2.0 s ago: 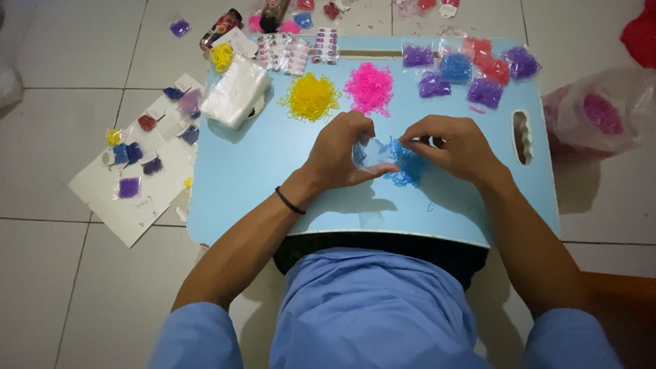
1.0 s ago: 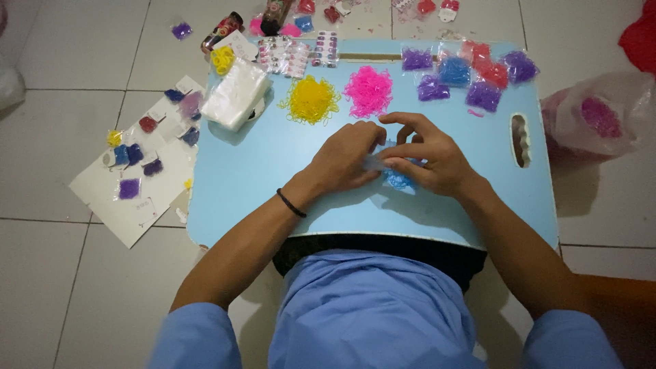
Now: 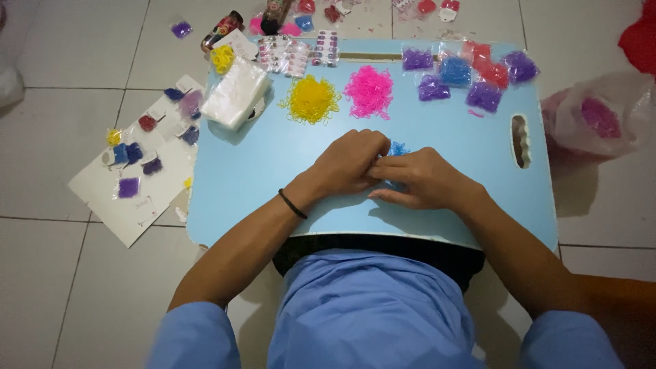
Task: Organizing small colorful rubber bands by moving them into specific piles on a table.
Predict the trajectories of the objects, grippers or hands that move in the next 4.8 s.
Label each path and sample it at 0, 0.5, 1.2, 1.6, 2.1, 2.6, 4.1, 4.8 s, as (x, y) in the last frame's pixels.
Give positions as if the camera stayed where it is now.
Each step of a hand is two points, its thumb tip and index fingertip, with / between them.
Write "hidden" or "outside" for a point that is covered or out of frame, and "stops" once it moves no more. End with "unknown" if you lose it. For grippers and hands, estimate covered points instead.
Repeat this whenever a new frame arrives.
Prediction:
small clear plastic bag: (372, 156) (372, 156) (371, 161) (379, 161) (389, 161) hidden hidden (376, 159)
left hand: (380, 171)/(384, 154) (383, 159)/(384, 140) (384, 176)/(382, 154) (391, 169)/(385, 154) (391, 156)/(395, 144) (389, 151)/(388, 143) (389, 155)/(392, 141) (386, 158)/(396, 142)
right hand: (375, 190)/(370, 175) (380, 181)/(370, 162) (380, 176)/(376, 177) (371, 192)/(373, 176) (372, 204)/(377, 175) (378, 188)/(372, 163) (372, 209)/(371, 171) (383, 165)/(384, 165)

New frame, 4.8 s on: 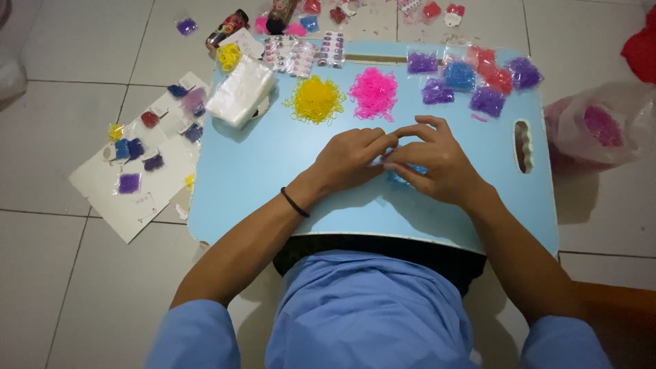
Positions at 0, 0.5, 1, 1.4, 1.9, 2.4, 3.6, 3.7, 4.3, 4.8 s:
small clear plastic bag: (378, 160) (377, 161) (368, 150) (371, 151) (374, 155) (375, 157) (376, 157) (376, 157) (376, 158) (381, 169)
left hand: (389, 159)/(399, 143) (382, 159)/(397, 138) (376, 151)/(380, 125) (372, 158)/(382, 127) (372, 163)/(385, 131) (376, 166)/(387, 136) (376, 168)/(387, 140) (376, 167)/(387, 140) (378, 167)/(387, 141) (386, 170)/(399, 148)
right hand: (386, 166)/(386, 166) (380, 182)/(374, 157) (411, 143)/(408, 120) (404, 157)/(401, 146) (409, 149)/(404, 143) (409, 151)/(406, 145) (406, 147)/(402, 142) (409, 144)/(404, 138) (396, 158)/(389, 154) (380, 179)/(376, 168)

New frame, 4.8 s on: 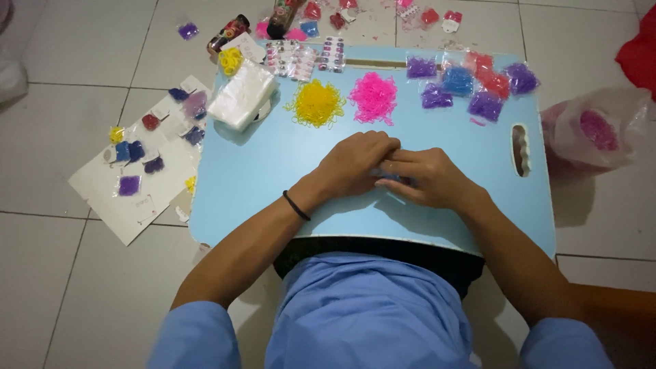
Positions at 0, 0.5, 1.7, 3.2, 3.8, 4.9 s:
small clear plastic bag: (379, 170) (371, 154) stops
bunch of blue rubber bands: (397, 177) (397, 177) (403, 171) (409, 170) stops
left hand: (385, 171)/(398, 149) (376, 160)/(385, 132) (377, 158)/(385, 130) (376, 158)/(386, 130) (376, 159)/(384, 131) (377, 163)/(387, 136)
right hand: (379, 180)/(375, 169) (411, 138)/(410, 125) (408, 149)/(399, 140) (414, 137)/(408, 132) (411, 139)/(415, 127) (391, 153)/(388, 148)

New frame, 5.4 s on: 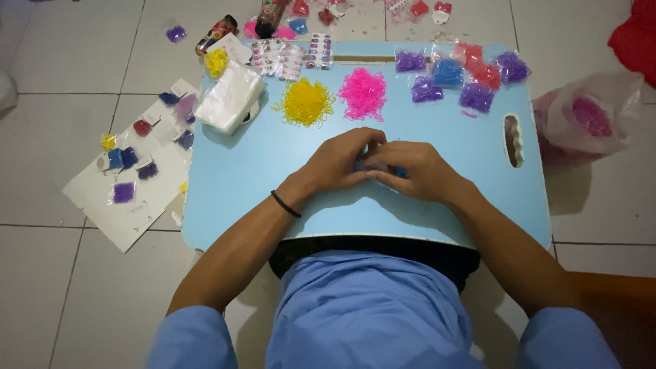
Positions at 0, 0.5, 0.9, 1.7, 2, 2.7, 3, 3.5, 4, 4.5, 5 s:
left hand: (376, 171)/(385, 139) (372, 168)/(383, 140) (373, 166)/(384, 151) (366, 166)/(383, 138) stops
right hand: (372, 173)/(369, 166) (371, 182)/(362, 163) (372, 193)/(366, 173) (393, 148)/(392, 148) (396, 160)/(391, 136) (397, 161)/(397, 158) (402, 154)/(400, 152) (403, 151)/(393, 144) (401, 152)/(395, 148) (406, 151)/(398, 145) (401, 153)/(396, 147)

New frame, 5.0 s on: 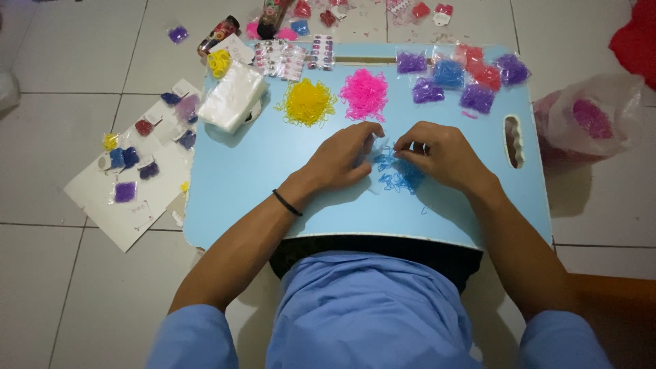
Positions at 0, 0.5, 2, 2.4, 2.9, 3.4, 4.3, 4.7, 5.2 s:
small clear plastic bag: (369, 153) (369, 153) (370, 159) (370, 157) (369, 155) (368, 155) (362, 145) stops
right hand: (402, 153)/(397, 147) (406, 150)/(399, 145) (382, 168)/(376, 165) (398, 162)/(399, 141) (397, 172)/(398, 165) (399, 160)/(394, 145) (386, 183)/(376, 176) (411, 153)/(407, 152) (414, 170)/(416, 174)

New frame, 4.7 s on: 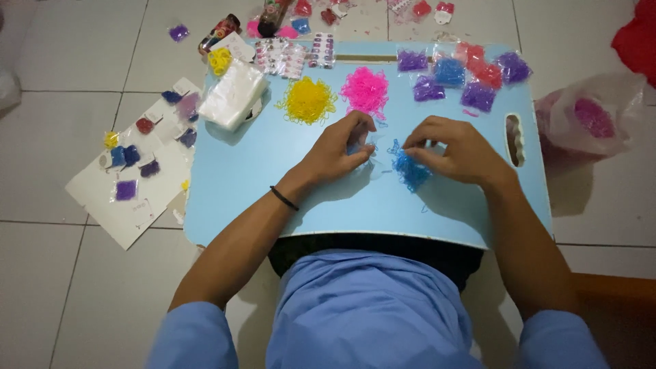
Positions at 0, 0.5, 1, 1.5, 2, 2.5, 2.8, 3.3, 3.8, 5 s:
bunch of blue rubber bands: (409, 167) (400, 160) (397, 160) (393, 159) (392, 162) (393, 158) stops
right hand: (410, 152)/(407, 152) (414, 169)/(415, 173) (383, 160)/(374, 131) (376, 164)/(372, 128) (378, 163)/(376, 142) (390, 153)/(379, 137) (378, 155)/(371, 120) (393, 167)/(377, 161) (429, 210)/(416, 225) (421, 140)/(411, 131)

